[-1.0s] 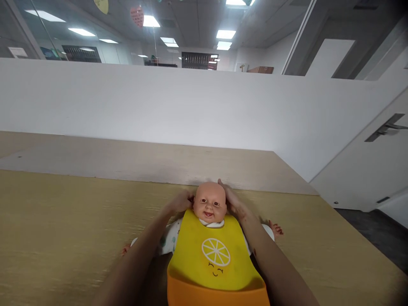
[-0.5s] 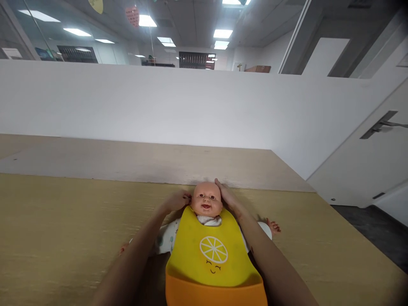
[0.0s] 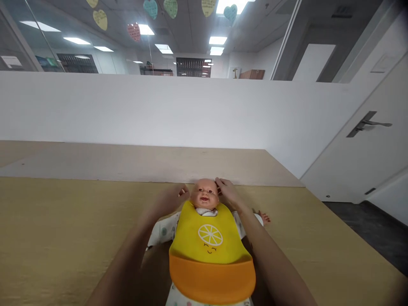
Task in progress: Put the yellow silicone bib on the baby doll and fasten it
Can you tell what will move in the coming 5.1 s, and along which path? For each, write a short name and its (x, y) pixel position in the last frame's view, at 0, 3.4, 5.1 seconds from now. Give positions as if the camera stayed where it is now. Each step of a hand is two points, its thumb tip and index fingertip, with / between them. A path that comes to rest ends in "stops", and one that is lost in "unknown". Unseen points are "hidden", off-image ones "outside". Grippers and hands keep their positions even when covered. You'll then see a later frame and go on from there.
baby doll in white patterned clothes: (208, 242) (205, 271) hidden
yellow silicone bib with orange pocket: (210, 248) (206, 237) outside
left hand: (186, 198)/(184, 203) (176, 231)/(178, 212) unknown
right hand: (216, 180)/(214, 188) (244, 228)/(233, 219) unknown

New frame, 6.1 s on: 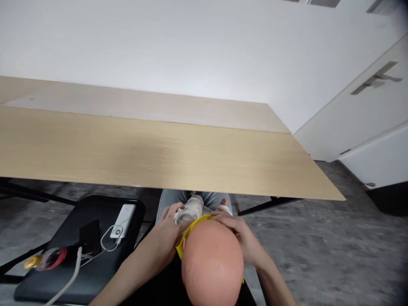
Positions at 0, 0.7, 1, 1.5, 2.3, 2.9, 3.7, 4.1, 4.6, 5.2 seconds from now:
yellow silicone bib with orange pocket: (185, 235) (179, 251) (188, 234) (194, 232) (193, 230) (193, 229) (187, 234) (183, 245) (176, 254) (183, 241)
left hand: (181, 235)/(200, 223) (195, 232)/(203, 233) (195, 229)/(198, 233) (203, 218)/(196, 230) (201, 218)/(202, 228) (198, 219)/(207, 222) (190, 223)/(203, 207) (185, 236)/(205, 219) (184, 245)/(201, 220) (189, 230)/(185, 221)
right hand: (214, 239)/(209, 229) (208, 229)/(205, 225) (213, 224)/(210, 223) (201, 225)/(207, 217) (207, 208)/(208, 215) (209, 204)/(210, 212) (212, 201)/(212, 210) (209, 205)/(210, 211) (217, 218)/(221, 217) (231, 237)/(224, 224)

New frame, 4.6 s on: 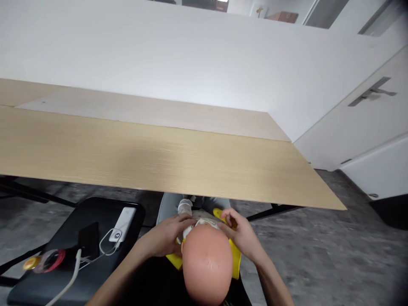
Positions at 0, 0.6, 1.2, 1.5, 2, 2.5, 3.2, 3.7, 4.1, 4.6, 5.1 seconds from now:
baby doll in white patterned clothes: (206, 247) (210, 244) (210, 238) (217, 232) (218, 193) (210, 170) (208, 159) (210, 153) stops
yellow silicone bib with orange pocket: (177, 258) (183, 245) (180, 245) (184, 244) (208, 206) (207, 164) (206, 161) stops
left hand: (184, 248)/(202, 224) (189, 234)/(186, 225) (190, 225)/(196, 212) (195, 215)/(197, 214) (206, 150)/(199, 160) (206, 130)/(200, 137) (204, 140)/(201, 144) (200, 124)/(195, 134) (200, 139)/(198, 134) (218, 169)/(218, 167) (221, 168)/(221, 168)
right hand: (218, 222)/(222, 221) (231, 242)/(225, 230) unknown

